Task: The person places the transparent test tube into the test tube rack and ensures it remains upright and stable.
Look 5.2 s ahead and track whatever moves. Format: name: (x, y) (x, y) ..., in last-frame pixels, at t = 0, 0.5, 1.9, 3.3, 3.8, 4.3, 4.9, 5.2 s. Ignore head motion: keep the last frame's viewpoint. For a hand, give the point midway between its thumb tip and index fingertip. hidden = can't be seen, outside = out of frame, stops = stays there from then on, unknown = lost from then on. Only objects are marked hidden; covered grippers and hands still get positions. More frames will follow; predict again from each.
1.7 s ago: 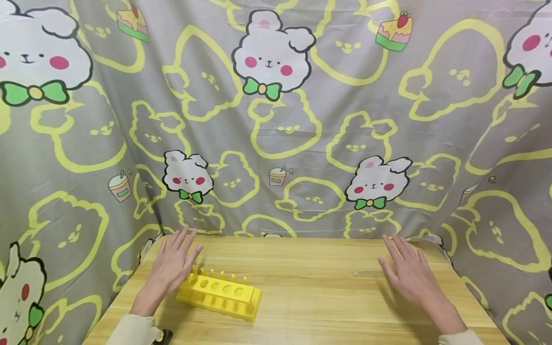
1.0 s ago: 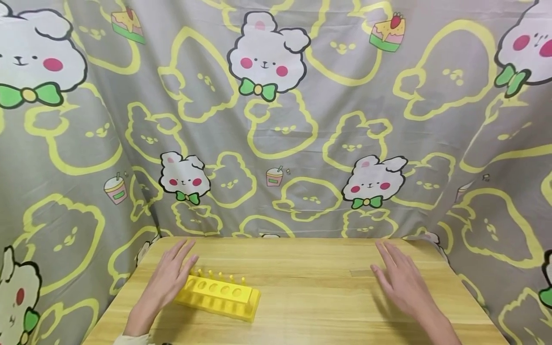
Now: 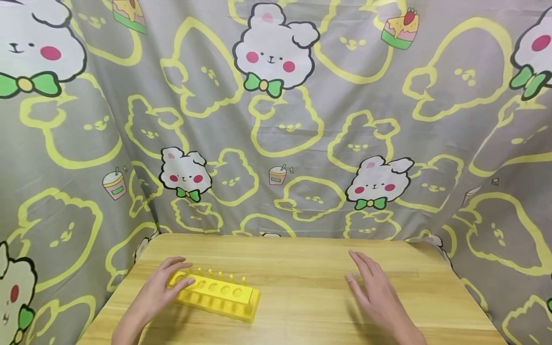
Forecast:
left hand: (192, 274) (194, 285) stops
right hand: (350, 265) (338, 269) (285, 279) (247, 294) (236, 297) stops

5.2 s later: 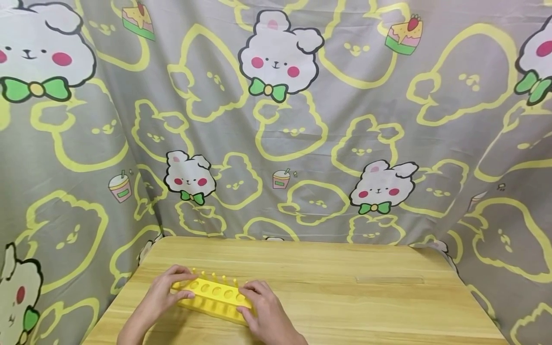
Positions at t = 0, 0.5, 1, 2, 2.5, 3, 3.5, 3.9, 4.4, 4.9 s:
yellow test tube rack: (215, 297) (216, 297) (219, 298) (230, 298) (237, 296) (241, 294) (246, 294) (249, 293) (256, 292) (264, 289)
left hand: (195, 290) (195, 289) (199, 289) (208, 290) (214, 290) (220, 290) (224, 290) (227, 289) (234, 288) (243, 286)
right hand: (236, 303) (236, 303) (242, 302) (254, 300) (261, 297) (267, 296) (272, 294) unknown

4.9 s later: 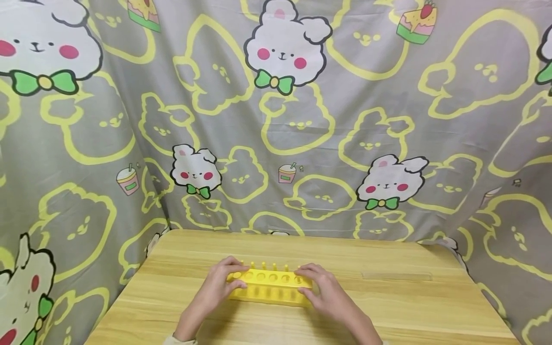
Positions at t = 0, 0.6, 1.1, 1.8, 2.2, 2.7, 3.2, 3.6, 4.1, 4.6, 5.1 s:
yellow test tube rack: (269, 284) (278, 282) (286, 280) (293, 273) (296, 269) stops
left hand: (248, 279) (256, 276) (262, 274) (270, 266) (272, 262) (274, 259) stops
right hand: (296, 284) (307, 281) (315, 278) (321, 271) (322, 267) (324, 264) (324, 263) (325, 262) (327, 261) (339, 260) (356, 260)

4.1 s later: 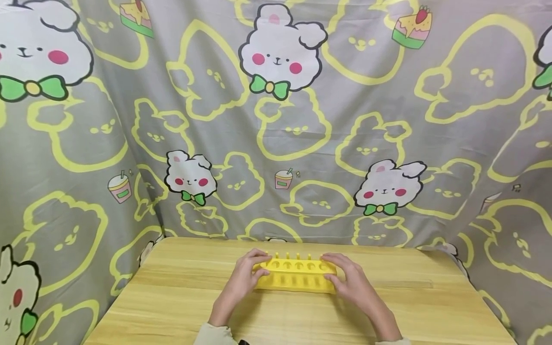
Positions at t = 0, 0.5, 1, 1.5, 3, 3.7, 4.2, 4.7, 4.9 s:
transparent test tube: (398, 284) (398, 284) (398, 284) (398, 284) (396, 284) (395, 282) (396, 271) (394, 263) (394, 261)
right hand: (325, 269) (338, 267) (355, 268) (373, 273) (389, 286) (389, 283) (394, 268) (395, 262) (394, 261)

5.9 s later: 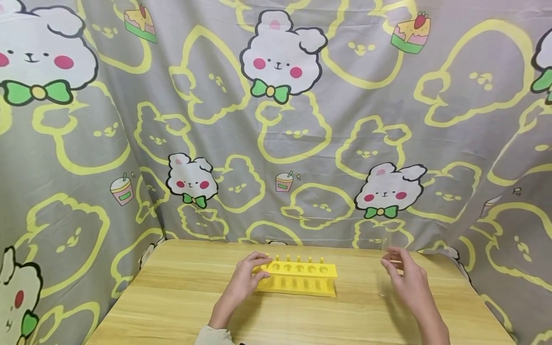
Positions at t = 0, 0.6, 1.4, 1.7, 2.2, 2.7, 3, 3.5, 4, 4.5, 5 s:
transparent test tube: (386, 265) (381, 259) (373, 253) (366, 252) (355, 248) (347, 245) (343, 244) (337, 243) (333, 242) (328, 241) (323, 241)
right hand: (387, 257) (384, 249) (374, 245) (368, 245) (358, 243) (348, 240) (345, 239) (338, 239) (333, 238) (329, 238) (323, 239)

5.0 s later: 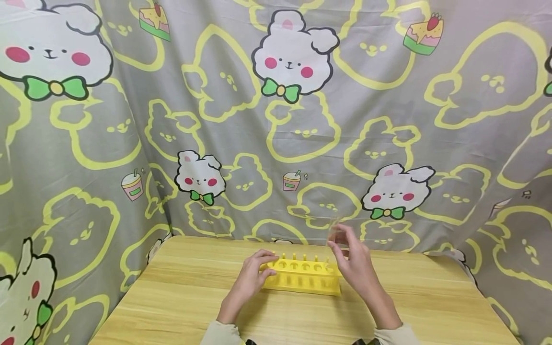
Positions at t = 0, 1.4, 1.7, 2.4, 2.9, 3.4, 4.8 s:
transparent test tube: (331, 241) (322, 242) (319, 242) (314, 241) (312, 242) (309, 242) (308, 248)
right hand: (331, 238) (319, 239) (317, 239) (312, 239) (309, 240) (307, 239) (307, 246)

